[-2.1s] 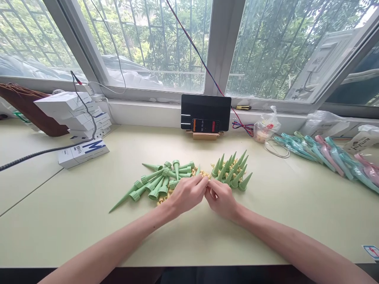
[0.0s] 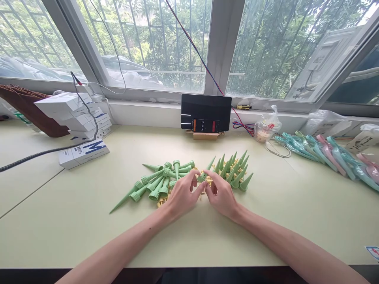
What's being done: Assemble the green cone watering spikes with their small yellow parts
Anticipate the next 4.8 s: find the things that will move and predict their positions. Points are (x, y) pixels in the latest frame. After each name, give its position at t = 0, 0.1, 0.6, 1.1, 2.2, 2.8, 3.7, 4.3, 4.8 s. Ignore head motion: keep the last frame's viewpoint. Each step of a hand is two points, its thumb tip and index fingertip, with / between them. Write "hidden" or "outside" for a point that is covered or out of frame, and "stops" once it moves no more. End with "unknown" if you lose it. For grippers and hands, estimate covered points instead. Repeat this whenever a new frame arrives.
green cone watering spike: (205, 173) (205, 174) (205, 174) (193, 161) (197, 182) stops
small yellow valve part: (208, 180) (208, 180) (208, 180) (202, 185) hidden hidden (205, 181) hidden hidden
left hand: (204, 183)/(201, 178) (204, 182)/(201, 176) (203, 182)/(201, 176) (195, 170)/(194, 166) (200, 190)/(189, 193) (204, 191)/(191, 191) (199, 180)/(201, 187) (198, 178)/(200, 182) (204, 191)/(198, 188)
right hand: (208, 184)/(202, 172) (208, 184)/(202, 171) (209, 185)/(203, 174) (203, 186)/(201, 188) (208, 187)/(209, 189) (211, 181)/(209, 182) (209, 181)/(207, 184) (213, 179)/(212, 187) (210, 181)/(209, 187)

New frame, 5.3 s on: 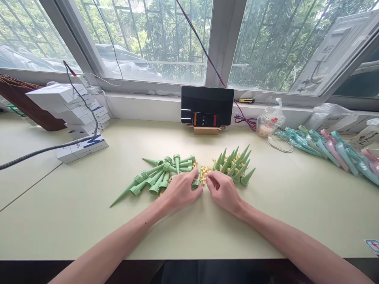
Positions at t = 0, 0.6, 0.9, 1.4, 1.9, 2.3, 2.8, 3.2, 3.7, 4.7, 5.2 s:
green cone watering spike: (197, 177) (198, 177) (199, 175) (200, 170) (200, 168) (199, 170) stops
left hand: (200, 183)/(196, 183) (201, 182)/(195, 182) (202, 181)/(196, 182) (205, 180)/(198, 179) (205, 179)/(199, 172) (206, 180)/(205, 171) (206, 181)/(202, 168) (205, 181)/(201, 169) stops

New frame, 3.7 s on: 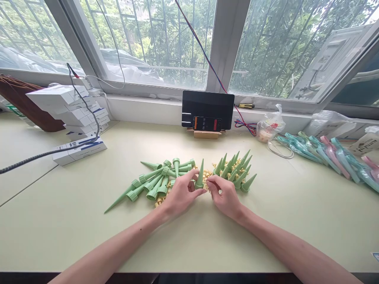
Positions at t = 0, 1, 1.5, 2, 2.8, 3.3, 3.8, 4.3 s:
right hand: (209, 182)/(207, 187) (209, 181)/(212, 190) (207, 182)/(208, 189) (209, 181)/(217, 194) (207, 184)/(203, 178) (208, 182)/(203, 182) (208, 182)/(205, 187) (209, 182)/(213, 193)

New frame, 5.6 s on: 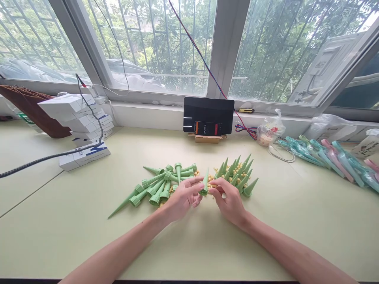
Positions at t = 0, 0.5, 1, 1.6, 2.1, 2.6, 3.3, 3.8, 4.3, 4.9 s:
green cone watering spike: (205, 185) (207, 181) (208, 183) (208, 179) (203, 174) (204, 180) (207, 177) (208, 180) (208, 176) (204, 176)
left hand: (206, 184)/(207, 180) (211, 192)/(210, 179) (209, 192)/(212, 181) (209, 186)/(209, 177) (206, 182)/(204, 174) (204, 181)/(206, 176) (205, 184)/(207, 172) (205, 185)/(209, 174) (204, 184)/(208, 174) (202, 177)/(203, 187)
right hand: (211, 188)/(209, 188) (212, 187)/(216, 197) (214, 185)/(221, 198) (213, 184)/(211, 187) (210, 186)/(208, 180) (213, 184)/(208, 180) (213, 185)/(209, 188) (213, 185)/(212, 193) (213, 184)/(210, 191) (208, 187)/(207, 183)

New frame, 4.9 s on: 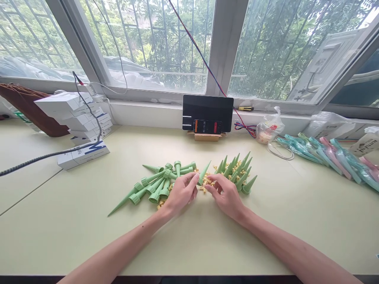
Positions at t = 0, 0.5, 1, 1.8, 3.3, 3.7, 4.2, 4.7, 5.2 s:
green cone watering spike: (203, 174) (203, 178) (206, 177) (210, 181) (204, 175) stops
small yellow valve part: (206, 181) (206, 183) (208, 184) (212, 186) (209, 180) (209, 180) (209, 183) (209, 181) hidden
left hand: (201, 175)/(203, 185) (204, 177)/(204, 182) (206, 181)/(206, 182) (208, 189)/(209, 181) (206, 180)/(207, 177) (205, 182)/(206, 174) (205, 184)/(211, 174) (206, 183)/(209, 174) (204, 179)/(205, 177)
right hand: (207, 185)/(206, 181) (209, 185)/(207, 187) (211, 184)/(212, 192) (216, 181)/(222, 193) (211, 182)/(208, 185) (211, 184)/(213, 192) (210, 183)/(211, 194) (211, 180)/(212, 193) (207, 186)/(206, 190)

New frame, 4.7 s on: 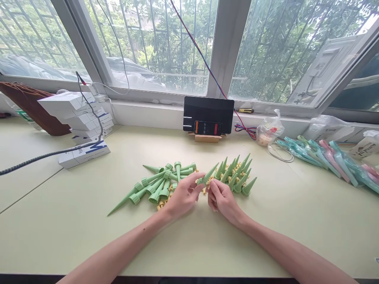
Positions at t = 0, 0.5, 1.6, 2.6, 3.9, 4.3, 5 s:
right hand: (211, 181)/(212, 194) (207, 187)/(206, 191) (213, 182)/(215, 195) (213, 179)/(217, 193) (213, 182)/(213, 191) (213, 180)/(216, 194) (208, 185)/(208, 186)

